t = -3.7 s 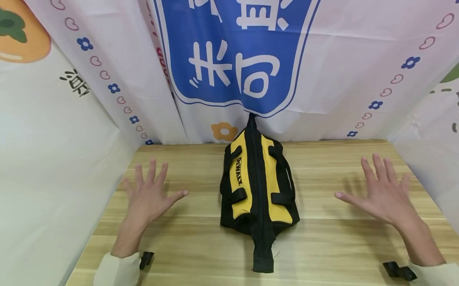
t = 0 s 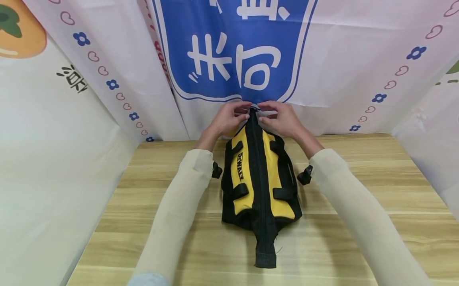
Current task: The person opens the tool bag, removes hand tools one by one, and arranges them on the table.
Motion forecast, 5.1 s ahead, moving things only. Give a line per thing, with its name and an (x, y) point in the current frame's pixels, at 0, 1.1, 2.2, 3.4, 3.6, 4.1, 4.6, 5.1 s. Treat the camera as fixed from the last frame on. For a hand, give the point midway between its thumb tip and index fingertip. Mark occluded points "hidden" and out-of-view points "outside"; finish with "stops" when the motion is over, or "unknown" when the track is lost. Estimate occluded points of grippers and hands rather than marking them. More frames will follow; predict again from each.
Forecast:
right hand: (253, 113) (250, 112) (251, 119) (259, 170) (260, 178) (265, 204) (266, 222) (268, 208)

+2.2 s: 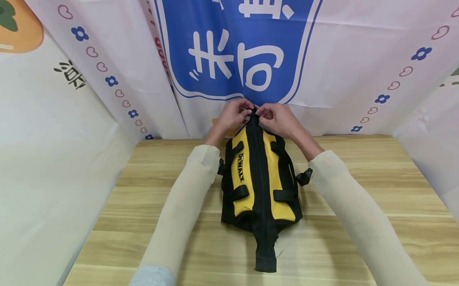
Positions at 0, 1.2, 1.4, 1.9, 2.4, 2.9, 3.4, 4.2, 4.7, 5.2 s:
left hand: (246, 111) (244, 110) (244, 110) (243, 110) (243, 110) (243, 113) (244, 128) (250, 150) (237, 153) (221, 161)
right hand: (253, 118) (261, 171) (262, 179) (266, 205) (267, 224) (269, 210) (266, 172) (258, 163) (272, 159) (288, 162)

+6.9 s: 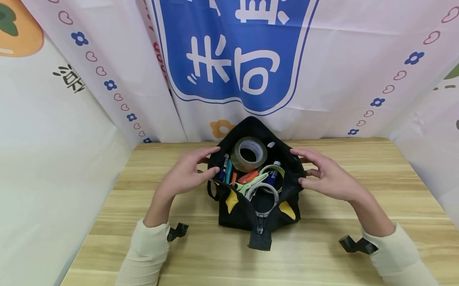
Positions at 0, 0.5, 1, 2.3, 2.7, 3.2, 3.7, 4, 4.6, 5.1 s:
wide clear packing tape roll: (249, 154) (249, 154) (249, 154) (249, 154) (249, 154) (249, 154) (247, 154) (248, 153) (248, 149) (261, 133)
right hand: (288, 166) (285, 164) (285, 160) (242, 137) (238, 142) (237, 153) (235, 159) (235, 159) (239, 150) (257, 134)

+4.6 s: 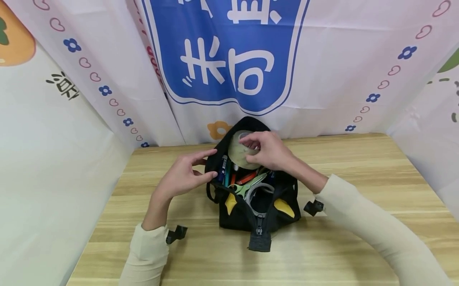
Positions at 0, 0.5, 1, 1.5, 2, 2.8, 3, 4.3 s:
wide clear packing tape roll: (245, 149) (257, 133) (288, 125) (304, 133) (314, 144) (315, 147) stops
right hand: (236, 151) (254, 134) (285, 126) (301, 134) (308, 143) (306, 150) (305, 149) (293, 135)

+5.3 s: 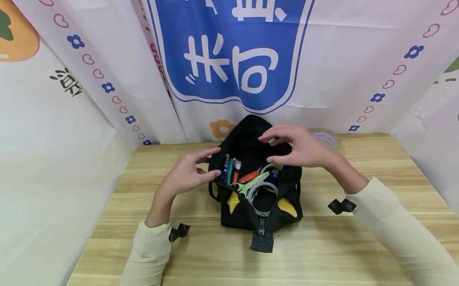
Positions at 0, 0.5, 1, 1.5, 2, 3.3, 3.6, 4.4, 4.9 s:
thin white tape roll: (263, 199) (263, 199) (263, 199) (262, 198) (258, 196) (283, 151) (301, 149) (326, 155) (324, 164)
right hand: (258, 151) (242, 165) (244, 178) (245, 185) (246, 182) (284, 138) (303, 137) (329, 146) (327, 155)

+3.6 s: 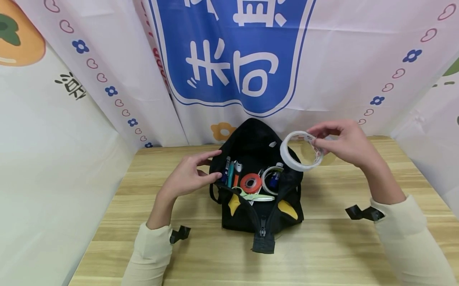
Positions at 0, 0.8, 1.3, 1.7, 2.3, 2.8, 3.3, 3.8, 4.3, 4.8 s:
thin white tape roll: (301, 151) (326, 157) (324, 166) (319, 171) (315, 175) stops
right hand: (303, 139) (329, 149) (327, 157) (321, 163) (317, 168) (317, 166) (316, 149) (303, 143) (292, 145) (267, 150)

